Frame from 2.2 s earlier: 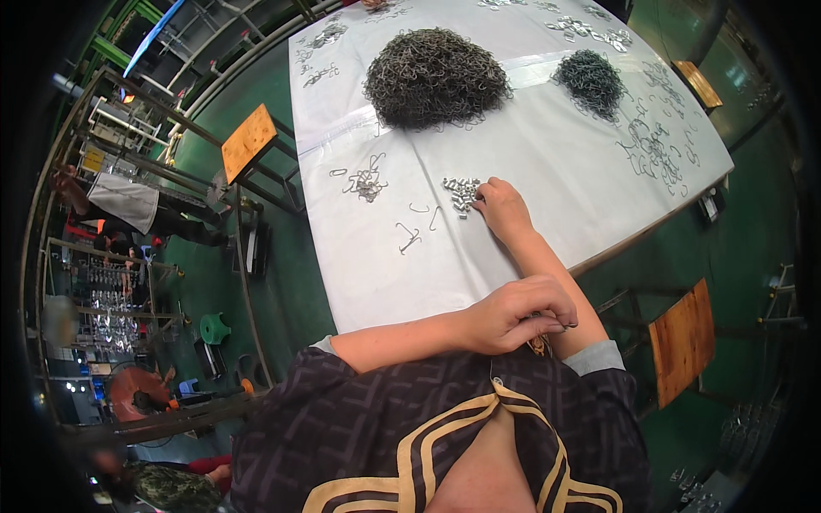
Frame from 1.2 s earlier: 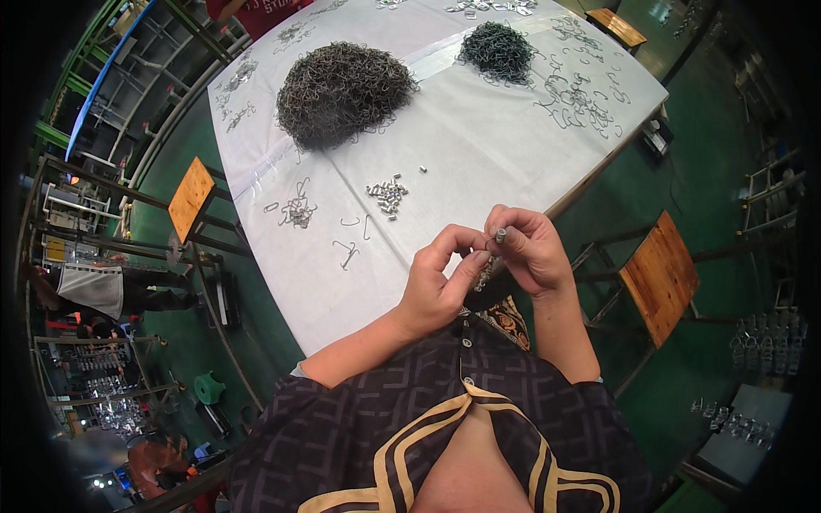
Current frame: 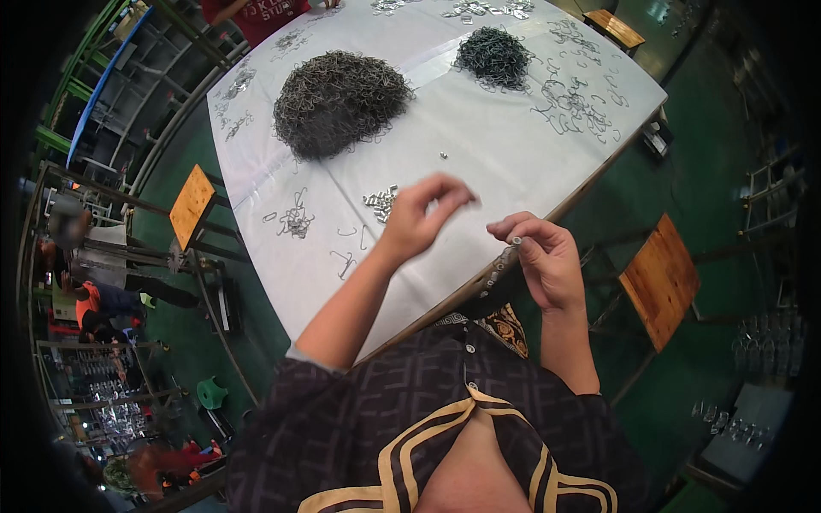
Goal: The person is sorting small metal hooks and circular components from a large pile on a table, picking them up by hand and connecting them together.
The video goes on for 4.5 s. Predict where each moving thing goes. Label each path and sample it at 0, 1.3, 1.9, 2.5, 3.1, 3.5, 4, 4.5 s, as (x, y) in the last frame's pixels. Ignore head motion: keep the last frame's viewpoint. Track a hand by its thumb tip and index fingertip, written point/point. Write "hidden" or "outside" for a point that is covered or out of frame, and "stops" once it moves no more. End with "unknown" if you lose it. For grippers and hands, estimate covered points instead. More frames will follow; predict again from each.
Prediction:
chain of linked metal hooks and sleeves: (496, 269) (494, 284) (495, 287) (499, 291) (493, 298) (478, 317) (482, 306) (499, 306)
small silver metal sleeve: (516, 241) (521, 270) (510, 268) (505, 277) (496, 297) hidden hidden hidden
small silver metal sleeve: hidden hidden hidden hidden hidden (393, 187) (418, 185) (454, 191)
metal wire hook: hidden (363, 121) (411, 180) (500, 259) hidden hidden hidden hidden
left hand: (461, 203)/(466, 197) (368, 139)/(368, 137) (408, 178)/(408, 178) (496, 266)/(497, 267) (479, 295)/(485, 293) (479, 312)/(483, 309) (483, 299)/(480, 296) (496, 302)/(494, 296)
right hand: (515, 242)/(509, 239) (525, 271)/(519, 267) (512, 268)/(503, 264) (513, 275)/(500, 272) (483, 226)/(474, 222) (401, 188)/(397, 182) (414, 178)/(413, 175) (456, 190)/(453, 186)

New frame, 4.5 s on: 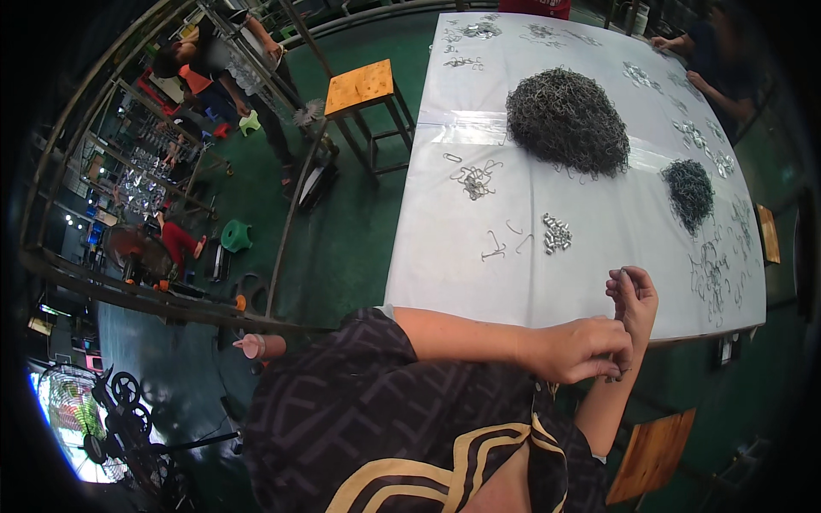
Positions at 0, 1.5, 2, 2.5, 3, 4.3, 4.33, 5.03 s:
chain of linked metal hooks and sleeves: (612, 378) (614, 365) (614, 366) (613, 363) (607, 360) (620, 360) stops
small silver metal sleeve: (621, 272) (640, 347) (638, 351) (636, 350) (624, 352) (632, 347) (632, 348) (637, 359)
left hand: (611, 374)/(616, 369) (621, 353)/(624, 349) (618, 356)/(623, 351) (611, 352)/(619, 349) (608, 354)/(615, 348) (574, 180)/(569, 179) (574, 182)/(570, 179) (565, 180)/(563, 179)
right hand: (624, 274)/(622, 268) (640, 354)/(640, 341) (631, 361)/(645, 345) (623, 360)/(643, 346) (623, 358)/(634, 350) (631, 353)/(639, 342) (630, 353)/(639, 343) (632, 361)/(641, 354)

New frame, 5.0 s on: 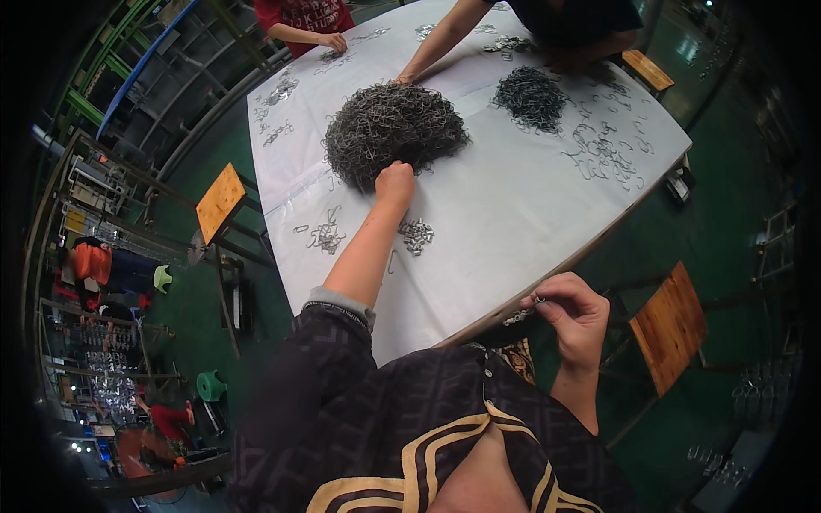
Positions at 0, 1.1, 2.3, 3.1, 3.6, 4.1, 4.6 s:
chain of linked metal hooks and sleeves: (517, 317) (526, 315) (510, 330) (493, 336) (468, 331) (468, 318) (483, 323)
small silver metal sleeve: (539, 300) (537, 293) (520, 307) (495, 334) hidden hidden hidden
small silver metal sleeve: hidden hidden hidden hidden (421, 250) (476, 259) (498, 284)
metal wire hook: (399, 164) (517, 283) (517, 297) hidden hidden hidden hidden
left hand: (406, 176)/(405, 176) (508, 275)/(507, 271) (512, 304)/(512, 303) (480, 337)/(487, 334) (467, 336)/(472, 332) (460, 306)/(462, 302) (482, 306)/(481, 297)
right hand: (537, 304)/(539, 294) (536, 299)/(535, 285) (522, 313)/(517, 298) (492, 273)/(487, 263) (422, 258)/(422, 250) (477, 257)/(469, 253) (502, 287)/(497, 278)

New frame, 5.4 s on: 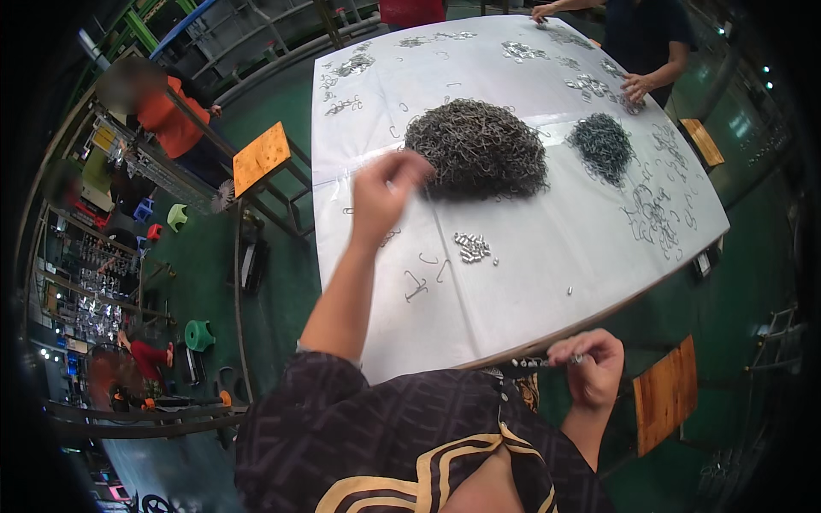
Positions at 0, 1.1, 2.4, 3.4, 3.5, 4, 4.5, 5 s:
chain of linked metal hooks and sleeves: (529, 363) (569, 363) (545, 363) (547, 348) (545, 349) (537, 354) (548, 350) (551, 358)
small silver metal sleeve: (576, 359) (584, 369) (565, 357) (570, 354) (568, 353) (555, 347) (559, 340) (556, 350)
metal wire hook: hidden hidden hidden hidden hidden hidden (545, 325) (561, 332)
left hand: (419, 170)/(422, 167) (614, 300)/(626, 282) (533, 242)/(530, 213) (434, 180)/(434, 175) (390, 146)/(391, 145) (371, 152)/(369, 154) (538, 320)/(536, 318) (553, 350)/(551, 346)
right hand: (574, 357)/(578, 352) (584, 371)/(583, 363) (565, 361)/(566, 351) (567, 358)/(568, 349) (567, 357)/(568, 348) (556, 350)/(556, 342) (562, 342)/(559, 335) (559, 352)/(558, 344)

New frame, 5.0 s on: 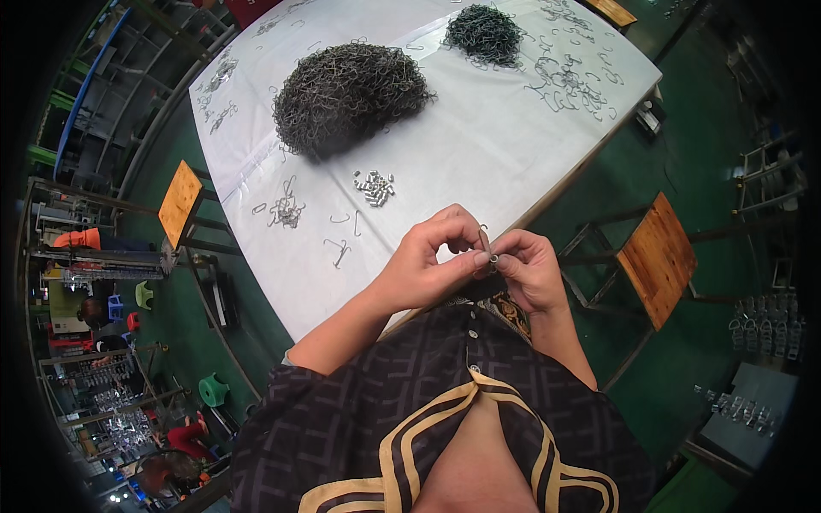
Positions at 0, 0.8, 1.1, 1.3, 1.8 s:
chain of linked metal hooks and sleeves: (489, 271) (508, 279) (498, 292) (494, 300) (487, 297)
small silver metal sleeve: (493, 259) (510, 274) hidden hidden hidden
left hand: (483, 262)/(481, 258) (492, 281)/(501, 278) (484, 299)/(490, 293) (480, 306)/(486, 299) (479, 302)/(481, 293)
right hand: (497, 260)/(493, 252) (515, 268)/(510, 257) (446, 200)/(441, 193) (407, 181)/(403, 173) (411, 183)/(413, 174)

